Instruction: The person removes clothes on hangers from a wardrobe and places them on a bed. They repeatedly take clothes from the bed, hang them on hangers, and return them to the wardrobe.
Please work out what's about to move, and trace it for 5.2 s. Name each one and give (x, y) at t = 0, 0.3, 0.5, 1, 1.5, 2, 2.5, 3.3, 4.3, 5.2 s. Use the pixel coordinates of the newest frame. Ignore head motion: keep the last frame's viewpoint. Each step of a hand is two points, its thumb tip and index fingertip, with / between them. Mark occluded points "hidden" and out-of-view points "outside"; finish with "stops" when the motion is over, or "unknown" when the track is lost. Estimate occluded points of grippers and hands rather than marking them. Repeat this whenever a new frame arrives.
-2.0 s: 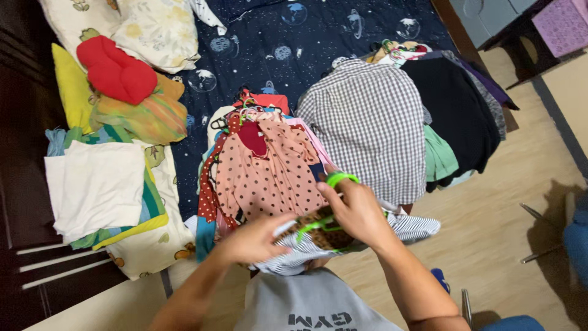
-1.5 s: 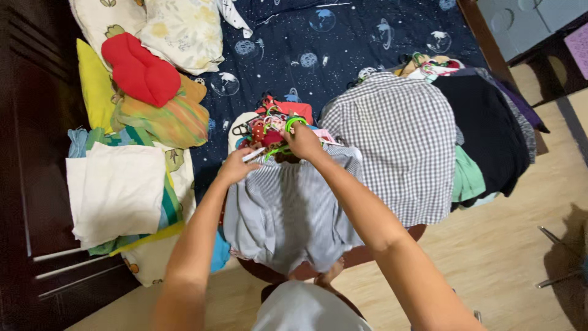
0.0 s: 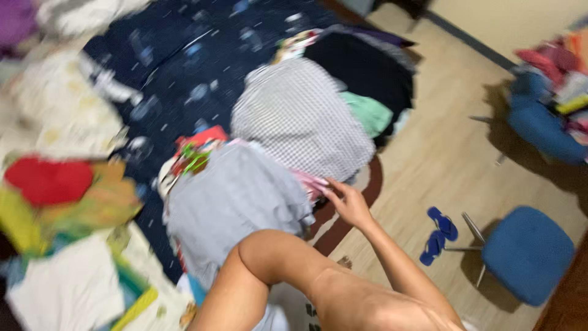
right hand: (327, 195)/(327, 180) (400, 233)/(403, 218) (456, 266)/(460, 251) (584, 306)/outside outside outside outside unknown

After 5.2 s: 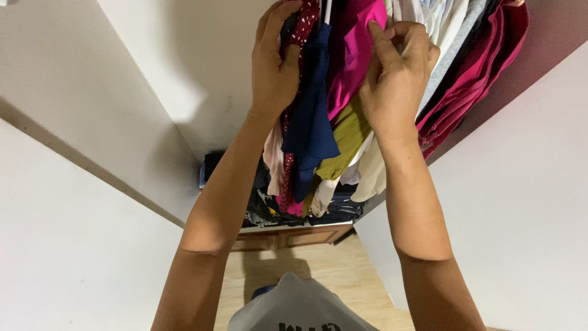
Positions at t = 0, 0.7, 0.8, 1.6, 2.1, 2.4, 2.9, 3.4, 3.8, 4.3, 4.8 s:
pale pink top on hanger: (274, 147) (275, 146) (278, 151) (292, 144) (291, 150) (284, 156) (275, 158) (279, 165) (278, 171) (267, 127) (253, 200)
black polka-dot top on hanger: (290, 28) (300, 38) (307, 44) hidden hidden hidden (298, 80) (287, 73) (278, 81) (278, 160) (277, 196)
red polka-dot garment on hanger: (292, 101) (297, 114) (300, 119) (340, 44) (341, 42) (298, 210) (309, 88) (305, 111) (306, 126) (296, 183) (300, 236)
navy top on white hanger: (311, 115) (309, 135) (314, 136) (312, 135) (315, 133) (305, 133) (305, 119) (291, 119) (280, 113) (299, 216) (310, 271)
left hand: (290, 50)/(296, 6) (304, 77)/(272, 30) (313, 80)/(281, 32) (322, 78)/(314, 22) (323, 71)/(318, 15) (313, 76)/(309, 26) (311, 35)/(310, 17) (301, 31)/(293, 15) (306, 40)/(302, 8) (298, 194)/(280, 161) (302, 260)/(286, 234)
right hand: (380, 61)/(370, 27) (320, 69)/(339, 48) (328, 64)/(340, 43) (334, 54)/(328, 7) (341, 45)/(333, 5) (332, 50)/(326, 21) (329, 5)/(313, 10) (317, 25)/(306, 17) (316, 34)/(301, 12) (297, 165)/(290, 159) (284, 236)/(281, 226)

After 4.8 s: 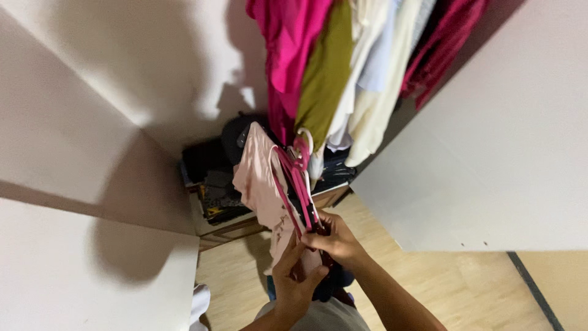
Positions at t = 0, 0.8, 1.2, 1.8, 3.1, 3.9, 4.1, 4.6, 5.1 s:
pale pink top on hanger: (265, 188) (383, 257) outside outside outside outside outside outside outside
black polka-dot top on hanger: (296, 198) outside hidden hidden hidden hidden hidden hidden hidden
red polka-dot garment on hanger: (314, 225) (418, 233) outside outside outside outside outside outside outside
navy top on white hanger: (333, 280) (369, 222) outside outside outside outside outside outside outside
left hand: (323, 266)/(304, 234) outside/(410, 322) outside outside outside outside outside outside outside
right hand: (303, 239)/(299, 227) outside outside outside outside outside outside outside outside

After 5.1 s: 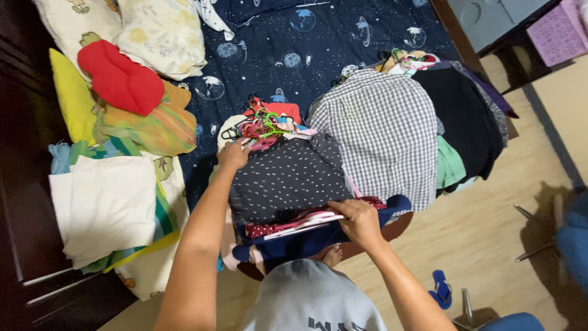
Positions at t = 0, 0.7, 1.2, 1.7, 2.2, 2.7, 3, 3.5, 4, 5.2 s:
black polka-dot top on hanger: (287, 179) (305, 143) (305, 143) (305, 143) (305, 143) hidden hidden hidden hidden hidden
red polka-dot garment on hanger: (289, 225) (271, 208) (289, 185) (262, 158) hidden hidden hidden hidden hidden hidden
navy top on white hanger: (308, 241) (302, 236) (302, 238) (281, 208) (262, 195) (262, 195) hidden hidden hidden hidden
left hand: (256, 148)/(251, 142) (278, 195)/(283, 192) (265, 163)/(265, 163) (238, 167)/(235, 167) (321, 219)/(318, 203) outside/(494, 326) outside outside outside unknown
right hand: (337, 215)/(331, 203) (333, 197)/(325, 185) (323, 200)/(320, 191) (288, 156)/(288, 128) (358, 242)/(364, 225) outside outside outside outside unknown

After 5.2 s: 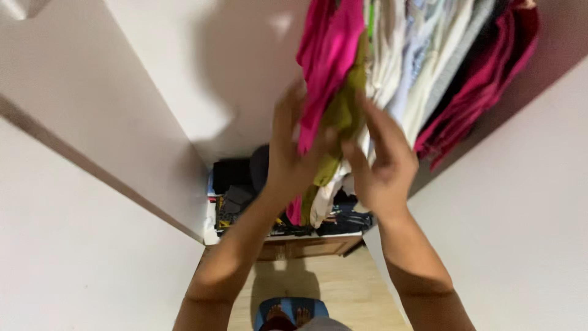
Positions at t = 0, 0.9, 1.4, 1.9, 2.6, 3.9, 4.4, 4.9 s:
bunch of hot pink, olive and floral clothes on hangers: (335, 106) (325, 139) (317, 136) (318, 125) (308, 141) (311, 140) (280, 177) (268, 217)
left hand: (330, 135)/(297, 90) (350, 86)/(325, 24) (323, 74)/(316, 31) (336, 79)/(335, 31) (315, 78)/(319, 42) (323, 85)/(314, 20) (276, 194)/(269, 172) (271, 249)/(267, 231)
right hand: (347, 145)/(363, 107) (378, 77)/(385, 46) (394, 59)/(400, 38) (341, 39)/(342, 12) (323, 65)/(328, 20) (332, 69)/(330, 18) (296, 210)/(292, 163) (285, 271)/(277, 240)

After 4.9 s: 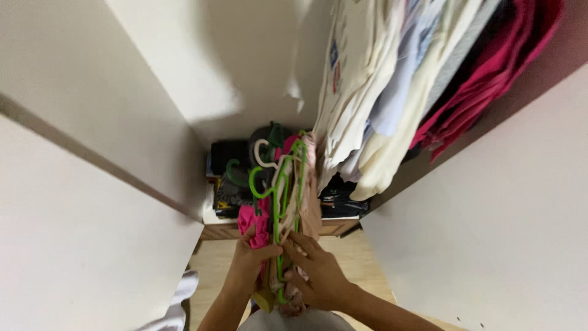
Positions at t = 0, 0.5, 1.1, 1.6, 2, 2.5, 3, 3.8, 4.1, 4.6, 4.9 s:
bunch of hot pink, olive and floral clothes on hangers: (280, 216) (282, 224) (290, 225) (319, 253) outside outside outside outside outside outside outside
left hand: (280, 248)/(278, 229) (288, 280)/(285, 264) (287, 286)/(290, 270) outside/(308, 318) outside outside outside outside outside outside outside
right hand: (291, 273)/(287, 240) (297, 243)/(305, 232) (311, 259)/(306, 257) (360, 297)/(350, 289) outside outside outside outside outside outside outside

